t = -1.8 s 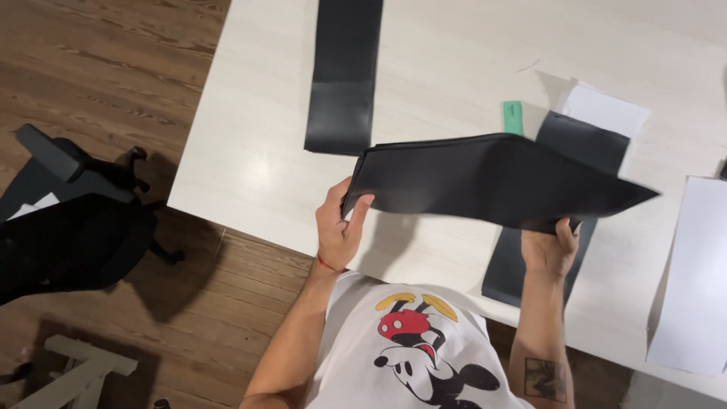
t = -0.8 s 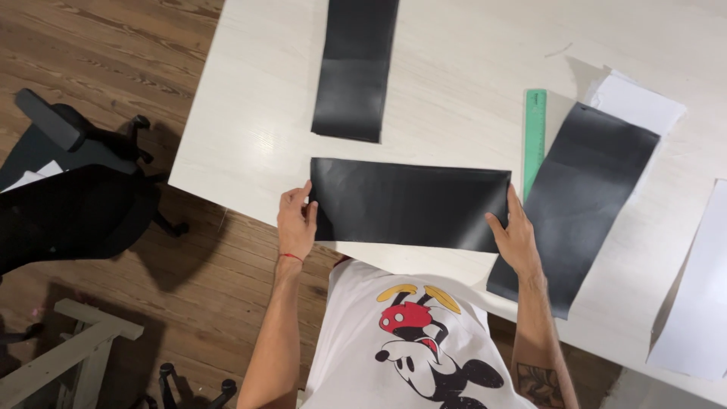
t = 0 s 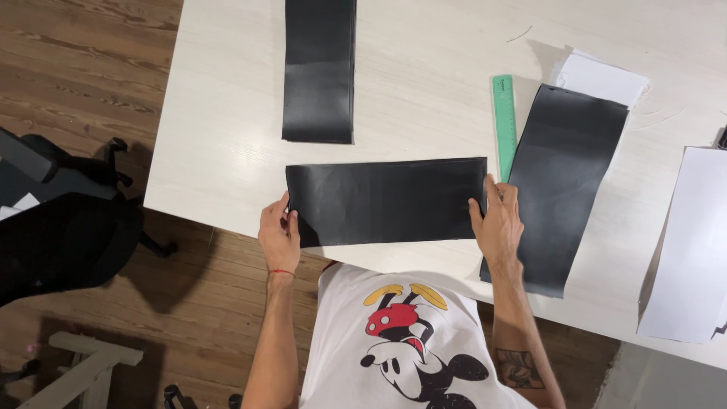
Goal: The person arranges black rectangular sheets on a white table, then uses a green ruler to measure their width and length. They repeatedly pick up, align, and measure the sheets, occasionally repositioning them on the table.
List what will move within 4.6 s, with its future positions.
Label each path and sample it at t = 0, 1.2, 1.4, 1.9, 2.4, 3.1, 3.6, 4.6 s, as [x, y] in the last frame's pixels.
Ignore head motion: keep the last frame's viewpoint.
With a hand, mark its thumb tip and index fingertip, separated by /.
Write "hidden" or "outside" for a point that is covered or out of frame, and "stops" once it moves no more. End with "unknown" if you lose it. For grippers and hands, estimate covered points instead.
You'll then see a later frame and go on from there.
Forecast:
stack of wide black sheets: [387, 202] [386, 205] [387, 206] [391, 207] [387, 205] [388, 206] [360, 207] [362, 202]
green ruler: [507, 157] [507, 157] [507, 157] [507, 157] [507, 157] [507, 157] [480, 139] [325, 203]
left hand: [291, 214]/[286, 195] [291, 217]/[285, 200] [291, 217]/[284, 199] [289, 215]/[286, 200] [290, 217]/[287, 201] [289, 217]/[287, 201] [262, 216]/[258, 200] [266, 214]/[261, 201]
right hand: [470, 203]/[487, 180] [458, 222]/[467, 219] [466, 224]/[476, 228] [470, 214]/[478, 201] [466, 205]/[483, 172] [496, 178]/[515, 159] [495, 159]/[507, 150] [341, 213]/[327, 198]

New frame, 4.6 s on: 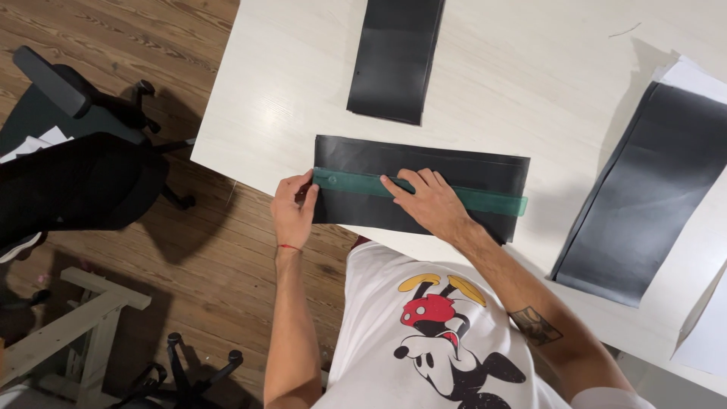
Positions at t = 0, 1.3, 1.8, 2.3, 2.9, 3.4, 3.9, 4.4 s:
green ruler: [419, 192] [412, 189] [415, 190] [420, 185] [429, 162] [424, 160] [425, 160] [439, 155]
left hand: [315, 187]/[311, 172] [312, 188]/[307, 174] [312, 187]/[307, 173] [311, 184]/[305, 170] [321, 165]/[315, 148] stops
right hand: [395, 197]/[384, 180] [500, 212]/[527, 189] [502, 213]/[519, 202] [501, 210]/[522, 198] [505, 190]/[529, 176] [500, 192]/[527, 174] [502, 193]/[526, 173] [518, 174]/[528, 153]

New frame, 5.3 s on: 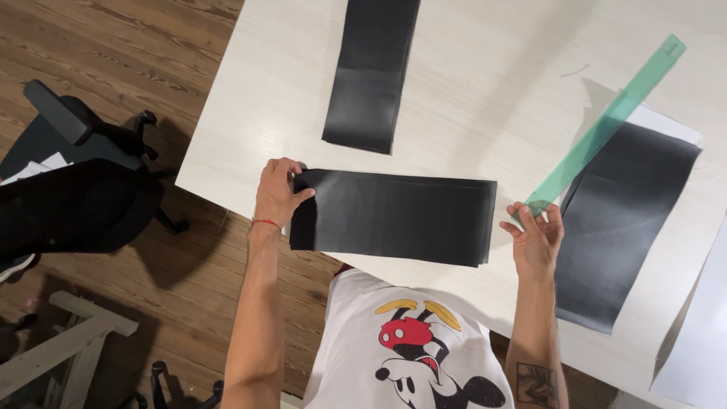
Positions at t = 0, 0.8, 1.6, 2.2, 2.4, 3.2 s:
stack of wide black sheets: [393, 216] [393, 220] [416, 199] [457, 196] [453, 187] [457, 72]
green ruler: [600, 132] [562, 120] stops
left hand: [315, 194]/[299, 172] [313, 209]/[313, 193] [339, 239]/[337, 223] [445, 178]/[435, 152] [435, 167]/[430, 156] [397, 106]/[408, 81]
right hand: [521, 207]/[533, 207] [526, 208]/[551, 208] [471, 172]/[486, 159] [465, 163]/[490, 131] [477, 157]/[501, 120] [491, 37]/[524, 14]

